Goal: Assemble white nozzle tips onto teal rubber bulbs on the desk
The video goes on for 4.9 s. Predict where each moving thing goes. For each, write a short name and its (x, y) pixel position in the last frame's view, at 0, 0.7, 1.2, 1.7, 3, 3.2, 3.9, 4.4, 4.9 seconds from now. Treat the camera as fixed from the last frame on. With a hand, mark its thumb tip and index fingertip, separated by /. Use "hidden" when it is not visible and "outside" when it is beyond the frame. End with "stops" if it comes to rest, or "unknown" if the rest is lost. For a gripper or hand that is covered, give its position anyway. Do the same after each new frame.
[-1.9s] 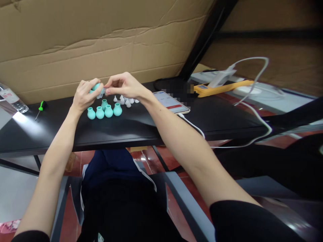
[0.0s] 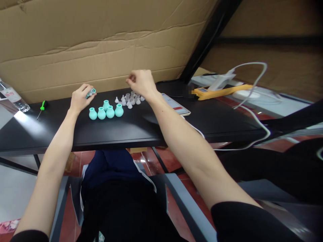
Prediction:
teal rubber bulb: (92, 91) (96, 91) (97, 89) (97, 87) (102, 81) (103, 82) (100, 83) (105, 85) (87, 82)
teal rubber bulb: (88, 96) hidden hidden hidden hidden hidden hidden hidden (84, 88)
translucent white nozzle: hidden (101, 92) hidden hidden hidden hidden hidden (102, 91) (116, 79)
left hand: (93, 94)/(93, 90) (103, 94)/(99, 87) (103, 93)/(102, 84) (100, 90)/(102, 78) (100, 85)/(103, 77) (100, 84)/(104, 78) (104, 85)/(107, 78) (110, 88)/(108, 84) (93, 86)/(92, 81)
right hand: (125, 82)/(125, 83) (98, 97)/(94, 91) (97, 95)/(93, 94) (96, 94)/(94, 91) (92, 85)/(102, 90) (89, 81)/(106, 87) (93, 79)/(112, 85) (97, 88)/(103, 92) (103, 82)/(112, 83)

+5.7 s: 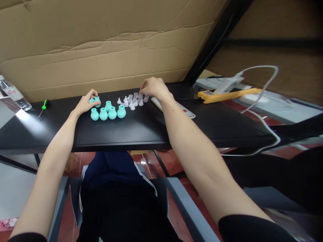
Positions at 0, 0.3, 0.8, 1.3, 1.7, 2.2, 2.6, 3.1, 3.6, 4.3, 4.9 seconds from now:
teal rubber bulb: (92, 101) (91, 102) (89, 105) (88, 106) stops
teal rubber bulb: (108, 106) (108, 106) (108, 106) (108, 106) (108, 106) (108, 106) (108, 106) (108, 106) (109, 105) (108, 102) (105, 95)
translucent white nozzle: (130, 97) (130, 97) (130, 97) (130, 97) (130, 97) (130, 97) (130, 97) (130, 97) (129, 98) (123, 85) (108, 86)
left hand: (99, 104)/(96, 98) (99, 105)/(95, 98) (95, 100)/(92, 99) (91, 102)/(91, 99) (89, 102)/(88, 98) (91, 93)/(89, 94) (98, 93)/(99, 93) (104, 103)/(109, 102) (106, 104)/(107, 104) (105, 102)/(102, 101) (108, 95)/(104, 88)
right hand: (139, 93)/(139, 89) (139, 96)/(138, 93) (142, 92)/(139, 92) (140, 91)/(139, 89) (138, 90)/(140, 89) (138, 88)/(138, 88) (133, 88)/(130, 88) (129, 93)/(126, 94) (131, 96)/(128, 96) (122, 83)/(123, 83) (103, 88)/(113, 84)

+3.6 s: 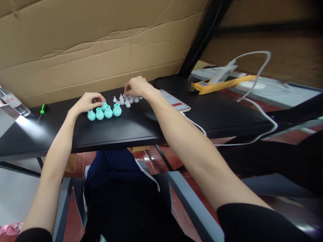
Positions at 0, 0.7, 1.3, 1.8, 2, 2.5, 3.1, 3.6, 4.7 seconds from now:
teal rubber bulb: (104, 106) (103, 103) (100, 96) (96, 97) (95, 96) (93, 93) (91, 101) (92, 101) hidden
translucent white nozzle: (125, 96) (117, 85) (101, 87) (102, 91) (102, 91) (102, 89) (97, 97) (97, 98) hidden
left hand: (103, 105)/(104, 104) (101, 102)/(99, 102) (103, 95)/(99, 89) (102, 96)/(100, 87) (102, 95)/(101, 82) (101, 90)/(97, 76) (91, 79)/(96, 83) (88, 81)/(97, 84) (98, 94)/(101, 88)
right hand: (127, 95)/(124, 95) (116, 83)/(118, 82) (97, 90)/(107, 84) (99, 94)/(101, 90) (99, 94)/(102, 89) (97, 93)/(103, 88) (98, 100)/(99, 96) (94, 100)/(97, 97) (97, 97)/(101, 96)

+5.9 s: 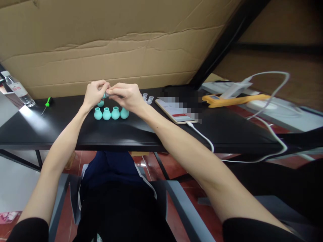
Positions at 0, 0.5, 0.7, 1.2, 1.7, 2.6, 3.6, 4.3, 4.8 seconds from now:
teal rubber bulb: (103, 95) (98, 87) (97, 88) (97, 88) (103, 93) (102, 91) (105, 92) stops
translucent white nozzle: (107, 93) (103, 81) (102, 82) (105, 84) (112, 92) (110, 90) (112, 92) stops
small white nozzle tip: hidden hidden hidden hidden (125, 88) (115, 90) (116, 92) stops
left hand: (112, 81)/(107, 92) (99, 73)/(103, 88) (100, 76)/(101, 88) (104, 80)/(103, 87) (110, 94)/(110, 90) (114, 92)/(108, 89) (112, 95)/(113, 91) stops
right hand: (107, 98)/(105, 98) (120, 80)/(119, 80) (130, 86)/(126, 86) (130, 99)/(127, 100) (125, 86)/(123, 88) (109, 91)/(114, 90) (109, 91)/(118, 95) (110, 87)/(118, 96) (109, 88)/(117, 97)

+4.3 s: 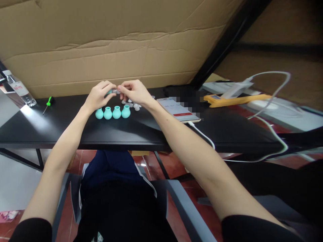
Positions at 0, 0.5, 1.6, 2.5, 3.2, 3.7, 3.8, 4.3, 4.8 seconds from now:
teal rubber bulb: (108, 92) (108, 92) (109, 96) (110, 97) (110, 99) stops
translucent white nozzle: (115, 91) (114, 92) (114, 96) (114, 97) (114, 99) stops
left hand: (115, 94)/(115, 92) (115, 95)/(115, 92) (112, 100)/(115, 97) (112, 101)/(115, 100) (112, 102)/(115, 101) (112, 103)/(115, 101) stops
right hand: (111, 86)/(119, 95) (111, 88)/(118, 96) (112, 96)/(117, 102) (115, 97)/(116, 105) (116, 98)/(116, 106) (116, 99)/(117, 106) stops

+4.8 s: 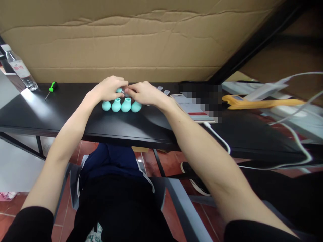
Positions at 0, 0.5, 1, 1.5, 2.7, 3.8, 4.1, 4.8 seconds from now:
translucent white nozzle: (123, 91) (124, 91) (125, 91) (125, 92) (125, 91) (125, 92) (126, 90) (126, 82)
small white nozzle tip: hidden hidden hidden hidden hidden hidden (129, 91) (130, 83)
left hand: (120, 96)/(124, 94) (120, 96)/(123, 94) (121, 97)/(124, 95) (120, 96)/(125, 94) (121, 96)/(124, 94) (122, 97)/(125, 96) (125, 93)/(124, 93) (126, 87)/(127, 85)
right hand: (126, 91)/(124, 98) (125, 92)/(124, 99) (125, 92)/(124, 99) (125, 92)/(125, 99) (125, 92)/(125, 99) (125, 94)/(126, 99) (124, 88)/(124, 94) (124, 80)/(124, 87)

